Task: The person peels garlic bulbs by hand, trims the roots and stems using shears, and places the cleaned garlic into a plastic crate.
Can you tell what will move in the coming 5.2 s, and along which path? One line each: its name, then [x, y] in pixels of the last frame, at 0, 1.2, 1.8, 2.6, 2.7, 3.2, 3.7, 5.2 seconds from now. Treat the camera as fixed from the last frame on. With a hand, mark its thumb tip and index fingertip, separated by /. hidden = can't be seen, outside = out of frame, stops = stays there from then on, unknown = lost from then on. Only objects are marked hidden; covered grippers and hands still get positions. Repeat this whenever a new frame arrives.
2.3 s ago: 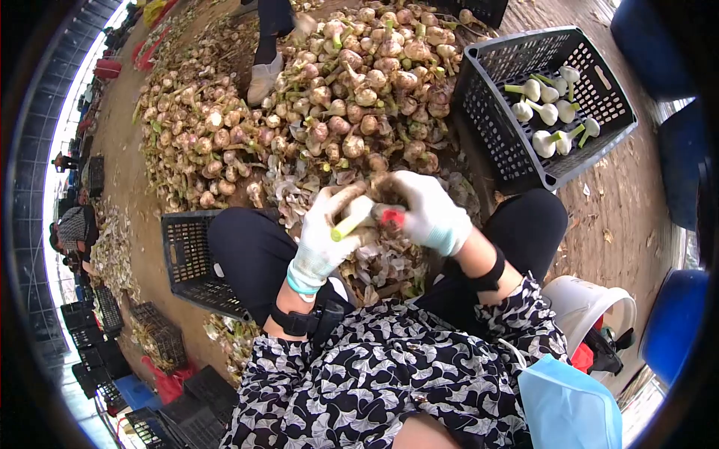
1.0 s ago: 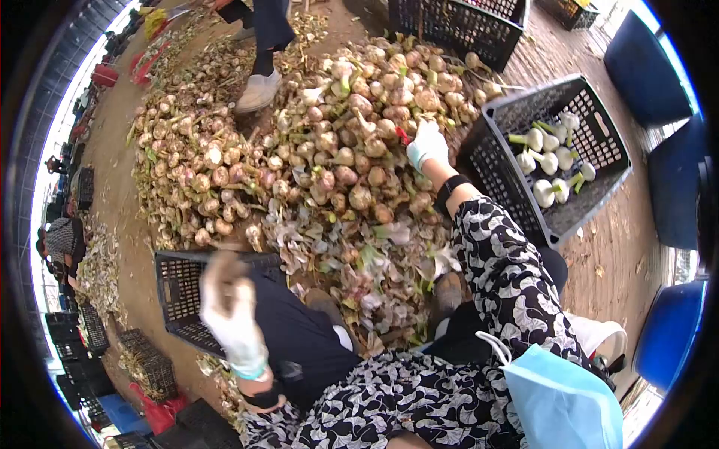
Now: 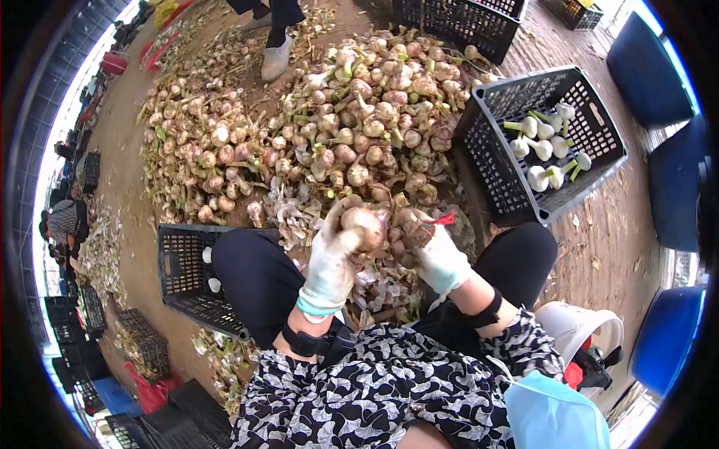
red-handled shears: [443, 220] [411, 229] [439, 222] [435, 213] [429, 228] [409, 244] [431, 214] [409, 190]
garlic bulb: [363, 228] [357, 226] [353, 227] [365, 245] [365, 243] [362, 244] [368, 230] [552, 129]
left hand: [357, 232]/[357, 203] [336, 214]/[371, 208] [390, 250]/[367, 206] [378, 264]/[370, 227] [383, 264]/[368, 225] [371, 258]/[361, 224] [377, 248]/[361, 208] [353, 156]/[376, 154]
right hand: [402, 225]/[392, 217] [406, 237]/[398, 215] [406, 259]/[400, 235] [415, 218]/[413, 208] [403, 232]/[408, 218] [394, 246]/[398, 235] [394, 236]/[393, 224] [423, 187]/[427, 179]

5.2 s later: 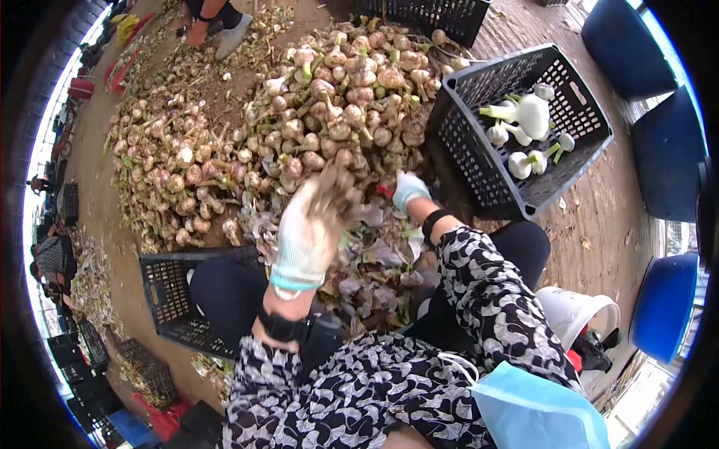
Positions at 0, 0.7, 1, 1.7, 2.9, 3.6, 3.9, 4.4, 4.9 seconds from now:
red-handled shears: [384, 191] [403, 236] [428, 231] [434, 219] [426, 223] [400, 229] [407, 229] [416, 238] [420, 230]
garlic bulb: [532, 114] [529, 129] stops
garlic bulb: hidden [328, 256] [351, 238] [348, 237] [341, 232] [338, 250] [339, 252] [345, 246] [330, 259]
left hand: [313, 178]/[339, 171] [337, 253]/[356, 235] [372, 271]/[345, 231] [370, 274]/[341, 234] [332, 258]/[339, 232] [344, 289]/[335, 241] [347, 285]/[338, 246] [339, 275]/[344, 242] [320, 282]/[353, 251]
right hand: [399, 186]/[402, 177] [395, 231]/[391, 195] [380, 245]/[374, 232] [401, 265]/[386, 247] [400, 246]/[381, 245] [370, 254]/[367, 237] [374, 250]/[373, 245] [381, 264]/[378, 246] [388, 273]/[377, 265]

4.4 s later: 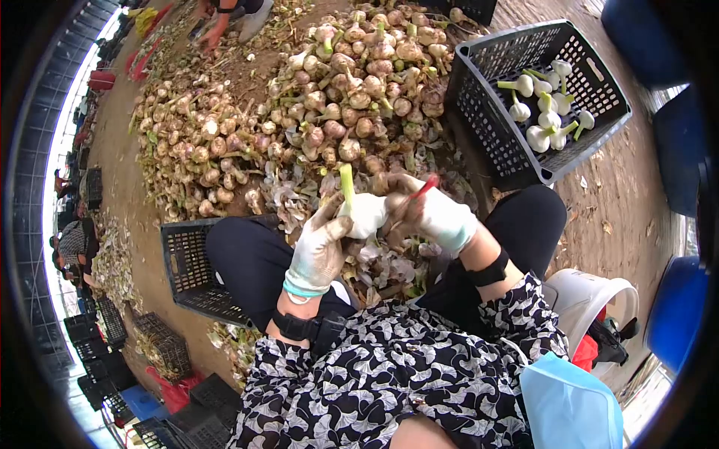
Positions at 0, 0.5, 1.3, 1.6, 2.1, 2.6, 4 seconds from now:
red-handled shears: [427, 186] [430, 177] [418, 174] [395, 206] [412, 87] [408, 121] [428, 167]
garlic bulb: [364, 214] [348, 226] [355, 220] [347, 220] [572, 118] stops
garlic bulb: hidden hidden hidden hidden hidden [361, 173] [378, 205]
left hand: [348, 217]/[356, 192] [329, 223]/[365, 201] [331, 190]/[343, 179] [328, 194]/[343, 189] [327, 150]/[343, 145] [328, 163]/[371, 160] [394, 227]/[377, 188]
right hand: [391, 209]/[390, 195] [397, 220]/[387, 211] [393, 189]/[389, 183] [379, 210]/[365, 189] [418, 88]/[433, 89] [395, 137]/[379, 124] [415, 196]/[402, 189]

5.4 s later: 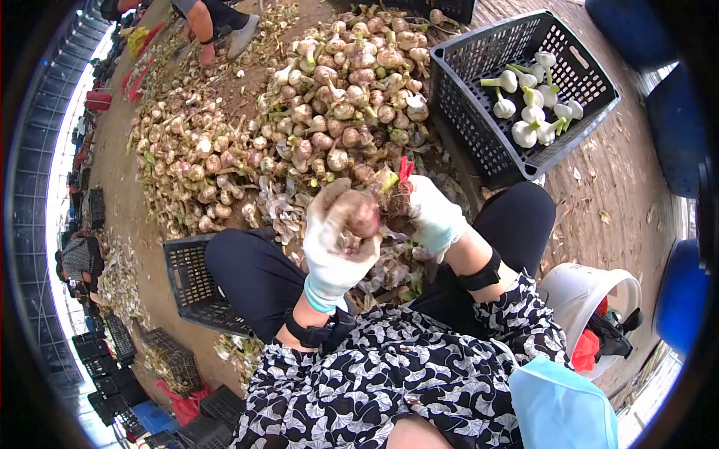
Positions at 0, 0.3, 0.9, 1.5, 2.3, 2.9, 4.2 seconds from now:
red-handled shears: [404, 173] [381, 211] [426, 168] [388, 212] [392, 197] [372, 218] [344, 264]
garlic bulb: [359, 214] [346, 209] [358, 217] [351, 225] [360, 233] [340, 231] [319, 235]
left hand: [366, 231]/[356, 194] [324, 207]/[338, 186] [330, 223]/[345, 194] [354, 248]/[336, 204] [348, 252]/[342, 208] [316, 216]/[318, 201] [304, 213]/[323, 207]
right hand: [385, 203]/[380, 204] [383, 205]/[380, 175] [397, 217]/[386, 200] [391, 218]/[384, 209] [386, 207]/[379, 199] [351, 219]/[356, 206] [338, 262]/[338, 250]

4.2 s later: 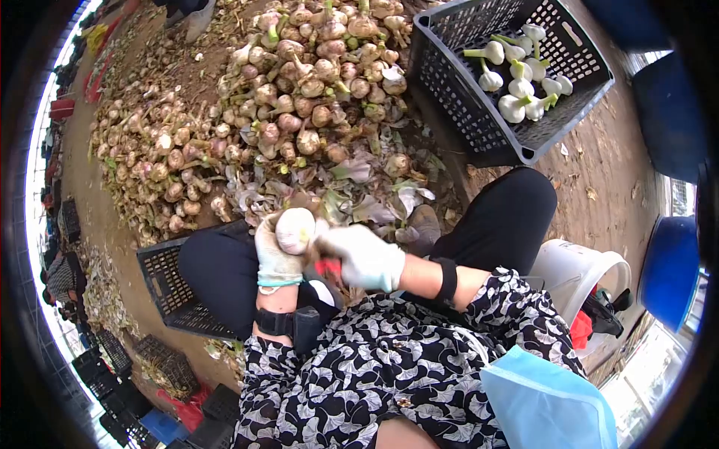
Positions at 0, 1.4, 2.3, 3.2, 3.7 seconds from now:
red-handled shears: [328, 267] [342, 196] [386, 215] [367, 224] [402, 189]
garlic bulb: [295, 230] [510, 35] stops
garlic bulb: hidden [312, 181] [325, 251] [316, 244] [324, 238]
left hand: [277, 211]/[297, 202] [278, 221]/[303, 213] [339, 266]/[293, 211] [311, 266]/[289, 200] [328, 260]/[302, 197]
right hand: [321, 266]/[320, 252] [314, 191]/[336, 130] [355, 246]/[339, 224] [355, 223]/[348, 207] [349, 225]/[339, 211]

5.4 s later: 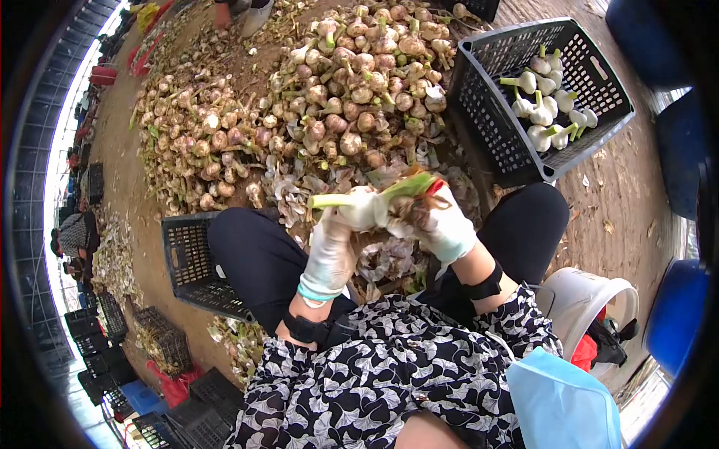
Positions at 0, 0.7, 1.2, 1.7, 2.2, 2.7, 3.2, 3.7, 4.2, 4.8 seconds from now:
red-handled shears: [434, 187] [414, 194] [408, 192] [389, 222] [394, 210] [387, 230] [392, 210] [404, 197] [381, 210] [361, 88]
garlic bulb: [363, 209] [364, 227] [371, 233] [359, 220] [365, 226] [354, 216] [354, 218] [361, 215] [351, 188] [530, 125]
left hand: [337, 212]/[366, 191] [366, 237]/[358, 201] [364, 239]/[362, 202] [369, 234]/[357, 198] [367, 229]/[356, 200] [360, 223]/[345, 197] [350, 213]/[350, 188] [346, 202]/[351, 188] [324, 175]/[347, 166] [327, 195]/[339, 186]
right hand: [401, 214]/[395, 198] [379, 206]/[382, 198] [405, 200]/[399, 192] [390, 207]/[398, 198] [388, 202]/[402, 194] [377, 221]/[388, 212] [371, 214]/[377, 193] [391, 197]/[395, 185] [393, 214]/[384, 193] [372, 87]/[377, 70]

